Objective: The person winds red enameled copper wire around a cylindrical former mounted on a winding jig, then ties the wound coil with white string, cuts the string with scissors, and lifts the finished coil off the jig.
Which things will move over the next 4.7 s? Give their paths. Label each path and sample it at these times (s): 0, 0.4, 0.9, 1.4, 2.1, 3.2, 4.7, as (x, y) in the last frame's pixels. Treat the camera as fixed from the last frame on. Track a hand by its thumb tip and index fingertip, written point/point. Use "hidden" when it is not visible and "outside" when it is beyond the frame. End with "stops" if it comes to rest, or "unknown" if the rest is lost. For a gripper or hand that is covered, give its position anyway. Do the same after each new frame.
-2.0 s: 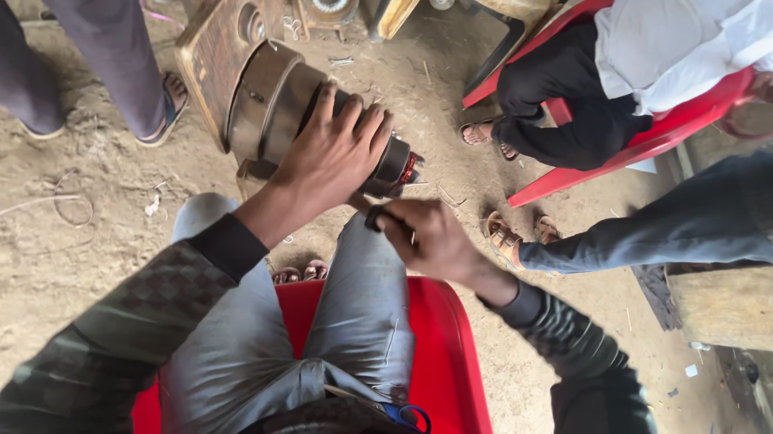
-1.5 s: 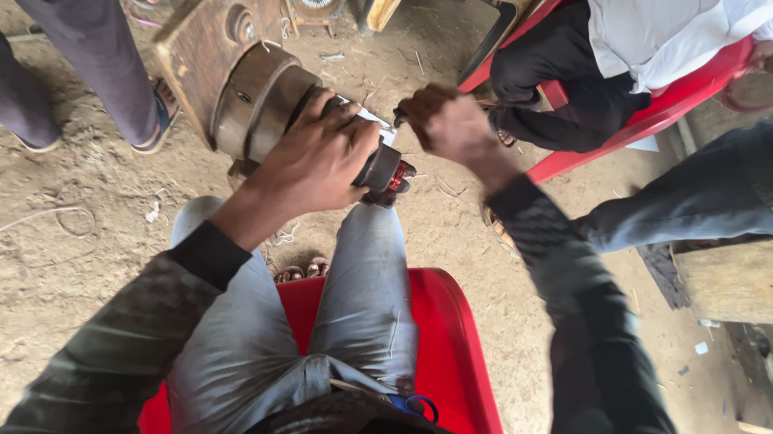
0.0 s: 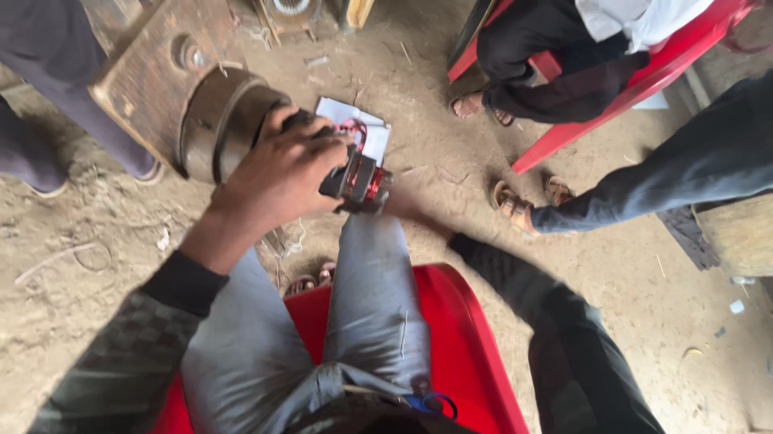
red enameled copper wire: (372, 183) (379, 191) (382, 196) (372, 181) (375, 182) (368, 195) (369, 175)
right hand: (356, 203)/(355, 198) (365, 191)/(359, 183) (346, 264)/(343, 258) (343, 272)/(339, 261) (343, 241)/(343, 236) (353, 225)/(349, 221) (334, 287)/(337, 280)

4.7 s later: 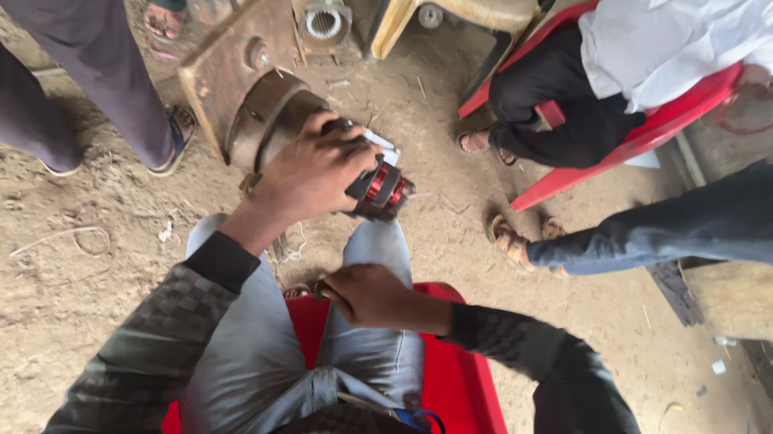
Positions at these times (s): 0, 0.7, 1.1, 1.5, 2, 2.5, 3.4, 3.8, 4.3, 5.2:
red enameled copper wire: (385, 188) (377, 197) (374, 203) (374, 204) (374, 206) (373, 198) (367, 196) (362, 201) (369, 205) (373, 204)
small black wire-guiding pad: (321, 288) (406, 175) (411, 157) (410, 149) hidden hidden hidden hidden hidden (334, 292)
left hand: (353, 204)/(369, 159) (348, 205)/(374, 158) (346, 211)/(374, 164) (350, 215)/(376, 166) (351, 214)/(368, 176) (353, 216)/(372, 166) (347, 214)/(373, 164) (340, 221)/(370, 172) (347, 219)/(375, 172) (347, 219)/(377, 170)
right hand: (339, 290)/(342, 284) (379, 179)/(383, 174) (391, 177)/(395, 173) (395, 179)/(386, 168) (367, 211)/(364, 203) (347, 268)/(341, 252) (346, 286)/(343, 279) (362, 238)/(361, 229) (342, 287)/(336, 277) (347, 297)/(336, 281)

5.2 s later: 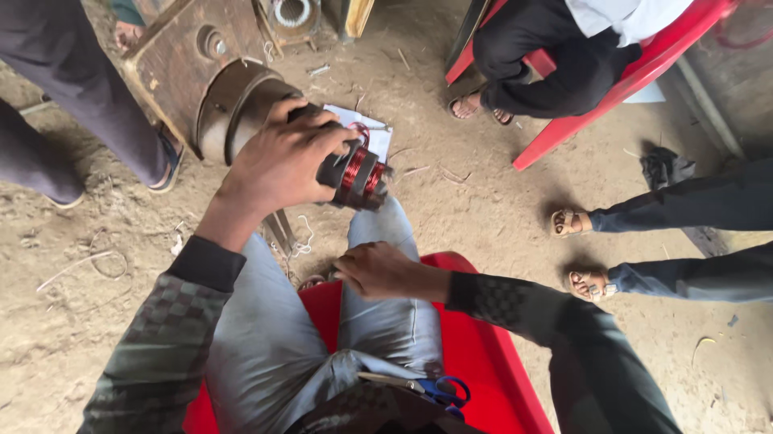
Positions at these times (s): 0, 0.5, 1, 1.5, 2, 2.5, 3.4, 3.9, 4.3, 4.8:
red enameled copper wire: (361, 172) (367, 169) (363, 165) (369, 156) (369, 134) (369, 116) (389, 149) (384, 151) (371, 146) (364, 142)
small black wire-guiding pad: (337, 268) (332, 254) (340, 241) (346, 230) (353, 214) hidden hidden hidden (399, 80) hidden
left hand: (332, 189)/(352, 132) (345, 188)/(354, 132) (338, 186)/(350, 131) (338, 171)/(348, 120) (346, 143)/(349, 91) (347, 142)/(355, 83) (351, 155)/(362, 106) (347, 161)/(359, 107) (339, 159)/(352, 113) (339, 175)/(350, 112)
right hand: (351, 270)/(337, 256) (348, 247)/(342, 241) (360, 219)/(363, 217) (347, 237)/(353, 232) (353, 214)/(361, 214) (386, 153)/(378, 143) (353, 237)/(353, 231) (353, 219)/(350, 207) (393, 87)/(396, 86) (330, 220)/(330, 205)

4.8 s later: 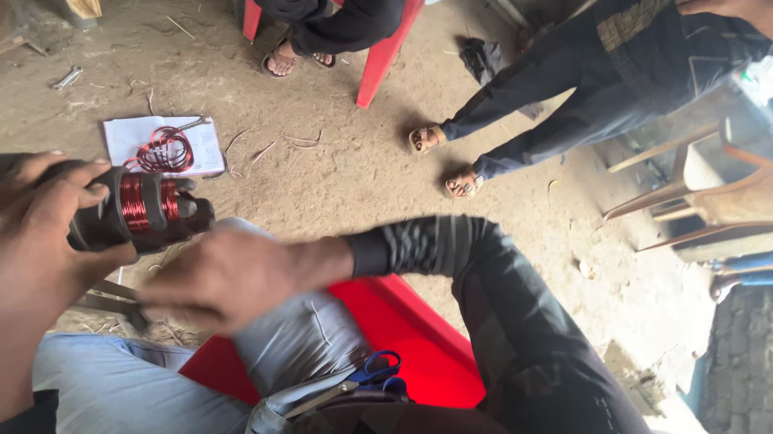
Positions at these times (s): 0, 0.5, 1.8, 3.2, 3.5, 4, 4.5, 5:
red enameled copper wire: (145, 203) (186, 191) (204, 189) (184, 191) (186, 191) (192, 183) (201, 172) (196, 186)
small black wire-guiding pad: hidden hidden (146, 139) (191, 367) (197, 346) (205, 317) (212, 292) (198, 325)
left hand: (141, 248)/(106, 172) (155, 221)/(121, 179) (172, 234)/(93, 147) (140, 258)/(62, 166) (131, 261)/(70, 166) (118, 249)/(76, 158) (129, 234)/(98, 151) (124, 230)/(98, 161)
right hand: (154, 313)/(145, 295) (213, 279)/(186, 268) (181, 150)/(170, 138) (209, 337)/(209, 328) (154, 212)/(153, 205) (177, 259)/(167, 255) (213, 270)/(204, 269) (220, 286)/(216, 285)

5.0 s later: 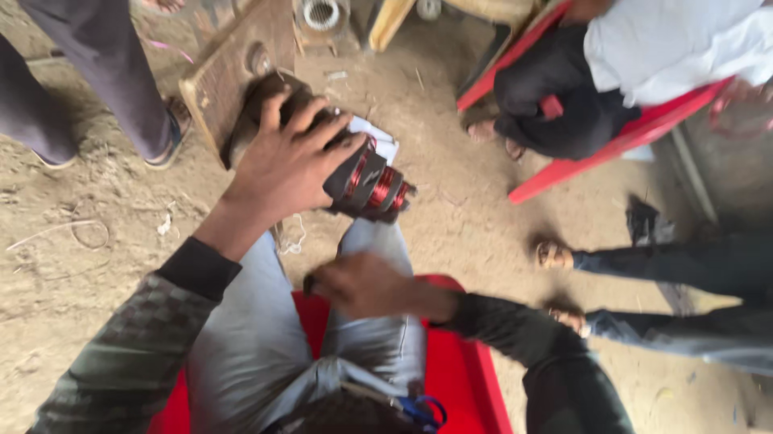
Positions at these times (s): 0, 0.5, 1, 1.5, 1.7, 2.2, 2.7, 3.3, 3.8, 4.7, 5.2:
red enameled copper wire: (382, 189) (380, 182) (382, 198) (384, 198) (385, 193) (382, 205) (378, 201) (372, 205) (380, 199) stops
small black wire-guiding pad: (310, 285) (356, 210) (404, 133) (402, 144) (402, 149) (400, 160) hidden hidden (410, 145) (349, 236) (313, 289)
left hand: (332, 188)/(358, 138) (344, 184)/(362, 135) (334, 202)/(360, 148) (337, 212)/(359, 147) (330, 208)/(363, 149) (335, 210)/(362, 157) (331, 204)/(359, 152) (331, 203)/(359, 149) (338, 198)/(363, 153) (334, 211)/(360, 154) (336, 204)/(361, 152)
right hand: (344, 269)/(341, 266) (373, 221)/(371, 219) (404, 156)/(403, 156) (359, 225)/(360, 224) (372, 241)/(372, 240) (381, 176)/(384, 175) (339, 242)/(341, 239) (378, 213)/(379, 210) (387, 157)/(389, 155) (352, 210)/(355, 206) (326, 283)/(324, 278)

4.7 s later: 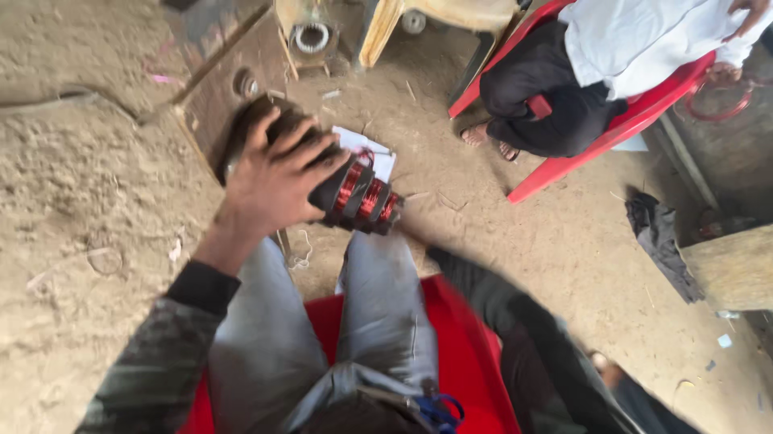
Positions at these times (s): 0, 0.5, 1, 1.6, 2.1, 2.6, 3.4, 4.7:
small black wire-guiding pad: (343, 237) (312, 291) (308, 278) (384, 144) hidden hidden (311, 295) (310, 281)
left hand: (326, 213)/(345, 155) (327, 205)/(345, 153) (330, 207)/(346, 152) (328, 204)/(346, 152) (335, 202)/(341, 147) (336, 198)/(345, 146) (335, 209)/(346, 153) (337, 205)/(349, 153)
right hand: (345, 213)/(348, 209) (325, 285)/(322, 280) (339, 277)/(335, 269) (374, 164)/(381, 158) (391, 179)/(402, 180) (373, 190)/(372, 176) (338, 292)/(345, 285) (340, 273)/(338, 264)

